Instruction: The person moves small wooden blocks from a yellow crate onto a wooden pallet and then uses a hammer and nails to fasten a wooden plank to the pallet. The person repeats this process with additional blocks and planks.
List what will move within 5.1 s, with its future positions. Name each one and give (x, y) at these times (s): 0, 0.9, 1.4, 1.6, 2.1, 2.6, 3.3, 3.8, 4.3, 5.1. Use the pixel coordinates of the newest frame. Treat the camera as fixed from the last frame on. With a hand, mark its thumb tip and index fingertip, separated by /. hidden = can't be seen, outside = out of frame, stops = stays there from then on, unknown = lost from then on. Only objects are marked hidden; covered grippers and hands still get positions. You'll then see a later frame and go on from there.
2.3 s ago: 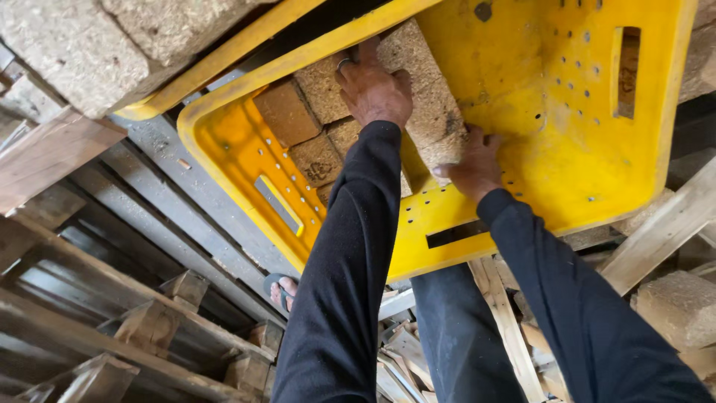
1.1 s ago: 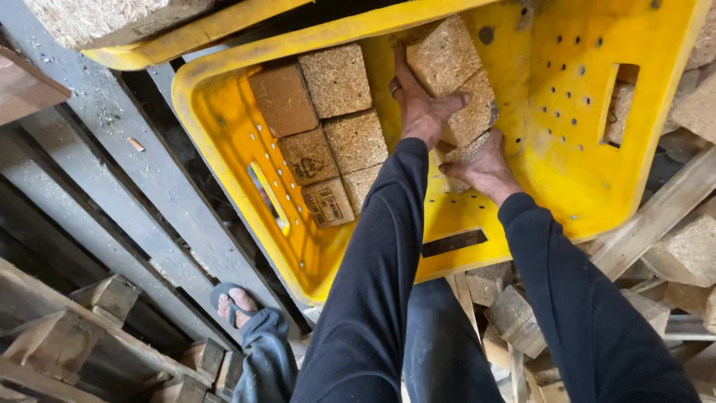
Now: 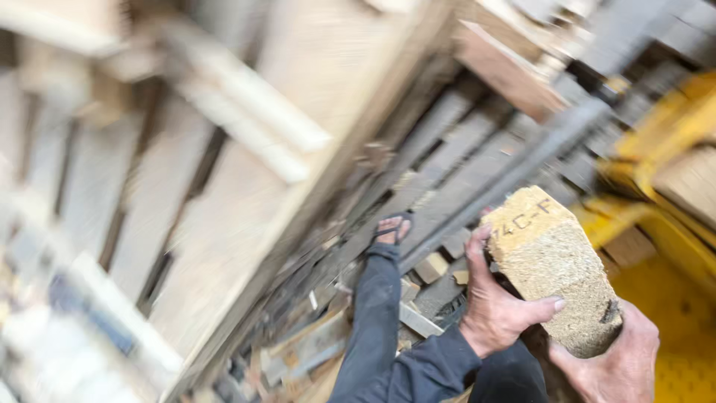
chipboard block with stamped letters: (531, 229) (199, 205) (177, 211) (194, 222) (202, 219) (203, 278) hidden hidden hidden hidden
chipboard block with dark mark: (571, 285) (266, 179) (275, 177) (289, 181) (270, 181) (285, 186) hidden hidden hidden hidden
chipboard block: (590, 330) (297, 154) (343, 28) (349, 54) (329, 41) stops
row of three chipboard blocks: (604, 290) (604, 290) (604, 290) (604, 290) (604, 290) (604, 290) (604, 290) (604, 290) (584, 293) (623, 342)
left hand: (562, 308)/(495, 225) (292, 238)/(230, 249) (316, 222)/(247, 157) (333, 229)/(264, 174) (277, 287)/(236, 191) (240, 344)/(248, 276) (498, 362)/(509, 341) (573, 316)/(558, 312) (546, 321)/(539, 315) (586, 321)/(576, 294)
right hand: (549, 333)/(575, 295) (325, 200)/(269, 118) (414, 88)/outside (427, 86)/(353, 12) (322, 226)/(266, 140) (322, 245)/(290, 175) (517, 326)/(525, 311) (601, 289)/(624, 276) (604, 266)/(610, 268) (692, 377)/(673, 366)

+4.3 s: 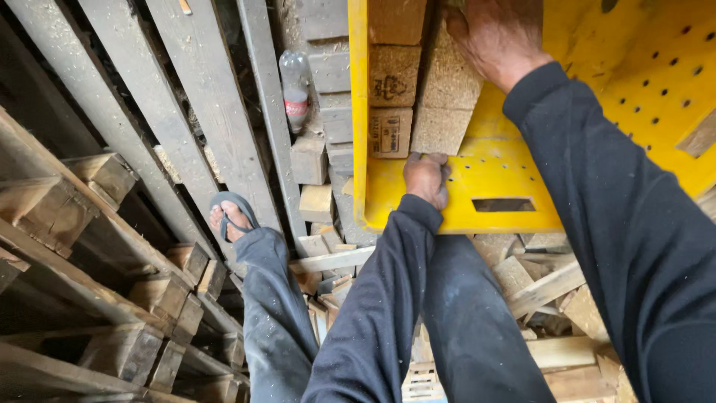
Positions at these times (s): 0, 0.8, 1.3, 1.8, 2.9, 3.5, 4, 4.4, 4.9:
row of three chipboard blocks: (450, 84) (542, 114) outside hidden outside stops
row of three stamped chipboard blocks: (393, 76) (393, 76) (393, 76) (393, 76) (393, 76) (393, 76) (393, 76) (412, 90) (458, 83)
left hand: (446, 146)/(437, 139) (477, 125)/(447, 88) outside outside outside outside/(241, 383) (430, 257)/(411, 211) (380, 128)/(395, 128) (408, 117)/(403, 110)
right hand: (448, 12)/(460, 4) (663, 77)/(633, 65) outside/(714, 106) unknown

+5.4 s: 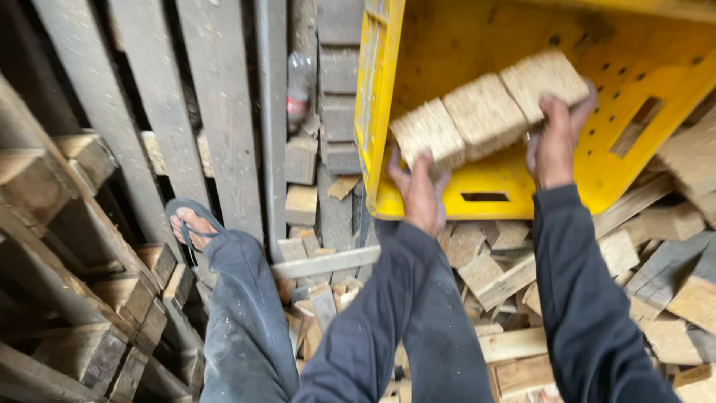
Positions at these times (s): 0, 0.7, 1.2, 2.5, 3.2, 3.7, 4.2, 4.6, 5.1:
row of three stamped chipboard blocks: (487, 114) hidden outside hidden outside stops

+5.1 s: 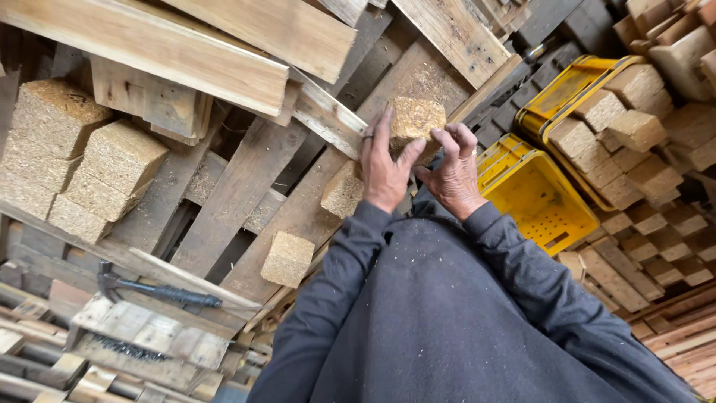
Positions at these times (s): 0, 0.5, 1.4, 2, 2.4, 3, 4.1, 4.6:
chipboard block with stamped letters: (288, 259) (288, 259) (288, 259) (288, 259) (288, 259) (288, 259) (288, 259) (282, 239)
chipboard block: (414, 127) (418, 130) (415, 133) (408, 121) (438, 106) (450, 98) (430, 72) (430, 72)
left hand: (422, 145)/(384, 107) (409, 158)/(391, 105) (382, 119)/(411, 130) (378, 130)/(390, 116) (424, 120)/(403, 95) (421, 116)/(418, 87) (283, 265)/(269, 264) (308, 256)/(306, 244)
right hand: (415, 166)/(439, 128) (434, 167)/(445, 138) (444, 156)/(444, 118) (442, 151)/(444, 120) (453, 145)/(480, 87) (476, 148)/(513, 99) (323, 220)/(309, 211) (291, 227)/(278, 212)

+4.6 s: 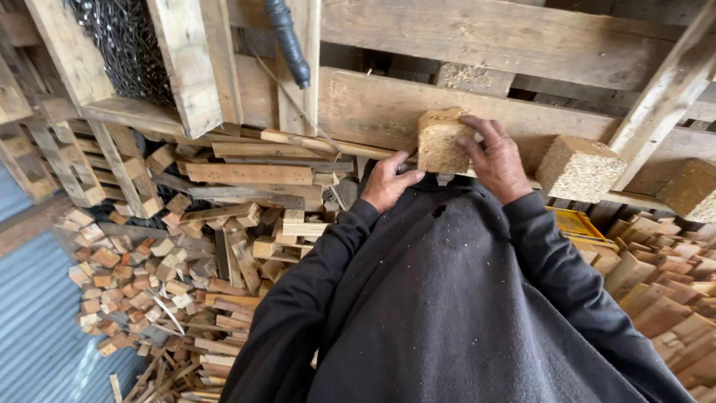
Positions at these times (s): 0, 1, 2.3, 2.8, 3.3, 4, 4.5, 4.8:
chipboard block with stamped letters: (444, 141) (431, 137) (473, 156) (437, 145) (423, 156) (440, 157) (458, 164) (451, 161)
left hand: (422, 174)/(415, 158) (412, 159)/(402, 154) (437, 203)/(460, 177) (407, 170)/(401, 133) (402, 164)/(401, 130) (423, 156)/(426, 122) (428, 181)/(457, 124) (414, 187)/(434, 134)
right hand: (463, 143)/(467, 118) (451, 135)/(456, 114) (498, 169)/(488, 163) (448, 175)/(456, 176) (425, 190)/(440, 172) (439, 183)/(447, 173) (450, 184)/(451, 163) (443, 181)/(441, 162)

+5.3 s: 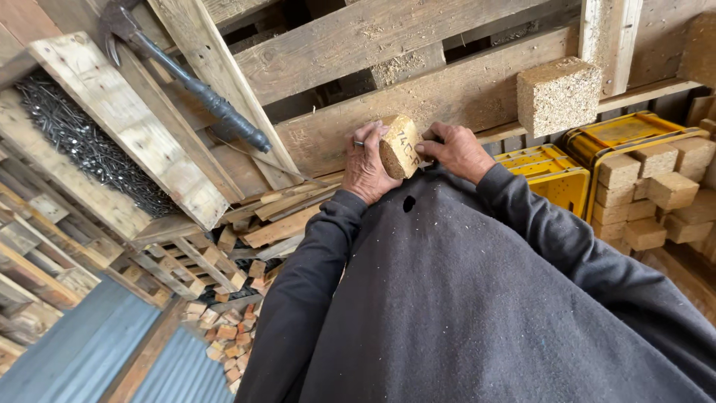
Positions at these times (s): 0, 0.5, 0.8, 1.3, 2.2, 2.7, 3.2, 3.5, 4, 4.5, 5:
chipboard block with stamped letters: (399, 147) (399, 147) (411, 138) (418, 139) (422, 130) (422, 130) (422, 130) (422, 130) (422, 130) (422, 130) hidden
grey weathered plank: hidden hidden hidden hidden outside outside outside outside outside (618, 101) (562, 103)
left hand: (404, 174)/(383, 125) (406, 173)/(380, 128) (412, 159)/(405, 110) (417, 168)/(410, 100) unknown
right hand: (419, 146)/(427, 145) (423, 137)/(428, 140) (453, 135)/(446, 139) (490, 119)/(486, 116) (559, 51)/(543, 53) outside outside outside outside outside (671, 115)/outside

